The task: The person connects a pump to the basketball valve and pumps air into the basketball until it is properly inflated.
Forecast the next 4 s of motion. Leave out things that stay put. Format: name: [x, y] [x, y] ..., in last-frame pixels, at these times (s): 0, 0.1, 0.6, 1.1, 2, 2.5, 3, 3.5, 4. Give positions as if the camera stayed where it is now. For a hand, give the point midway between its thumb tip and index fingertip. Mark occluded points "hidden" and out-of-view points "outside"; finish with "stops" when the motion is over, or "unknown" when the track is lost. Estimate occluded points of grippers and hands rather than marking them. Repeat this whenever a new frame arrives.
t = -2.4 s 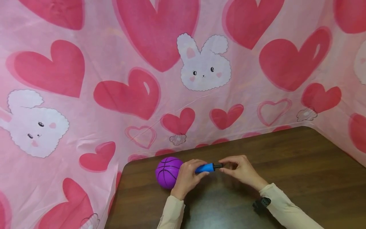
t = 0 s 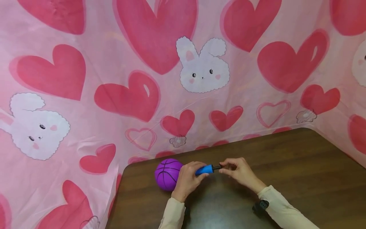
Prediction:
right hand: [220, 170] [219, 170] [219, 170] [220, 170] [237, 158] [237, 157] [232, 160] [219, 163] [212, 164]

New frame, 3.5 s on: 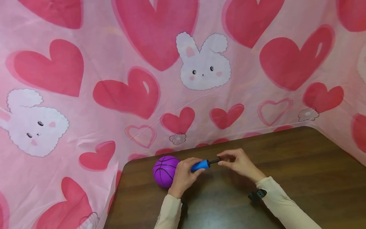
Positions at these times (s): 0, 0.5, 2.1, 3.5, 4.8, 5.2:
right hand: [218, 161] [212, 163] [236, 157] [212, 164] [232, 154] [233, 154]

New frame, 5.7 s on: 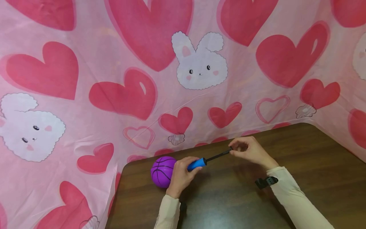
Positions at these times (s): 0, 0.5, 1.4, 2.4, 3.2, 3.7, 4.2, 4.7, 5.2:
right hand: [231, 152] [223, 156] [211, 164] [228, 155] [228, 155] [213, 159] [209, 162] [214, 165] [228, 164]

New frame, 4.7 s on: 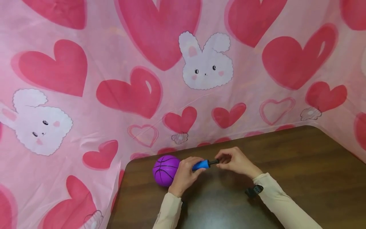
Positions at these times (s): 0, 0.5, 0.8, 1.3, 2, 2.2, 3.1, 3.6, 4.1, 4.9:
right hand: [217, 165] [232, 164] [236, 163] [234, 164] [212, 165] [211, 165] [221, 165] [237, 162] [237, 162] [214, 164]

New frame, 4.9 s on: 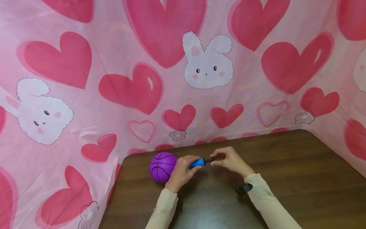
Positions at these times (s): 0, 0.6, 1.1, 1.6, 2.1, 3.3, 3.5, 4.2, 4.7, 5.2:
right hand: [211, 162] [210, 164] [222, 162] [233, 161] [232, 161] [208, 164] [209, 164] [227, 162] [232, 162] [232, 161]

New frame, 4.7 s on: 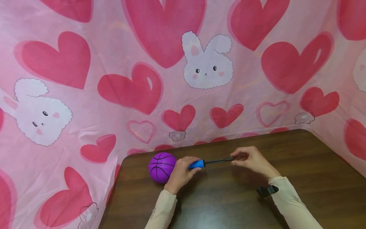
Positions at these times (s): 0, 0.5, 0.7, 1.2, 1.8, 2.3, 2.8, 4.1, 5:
right hand: [232, 162] [232, 162] [229, 162] [212, 163] [208, 165] [212, 164] [230, 161] [215, 163] [207, 164]

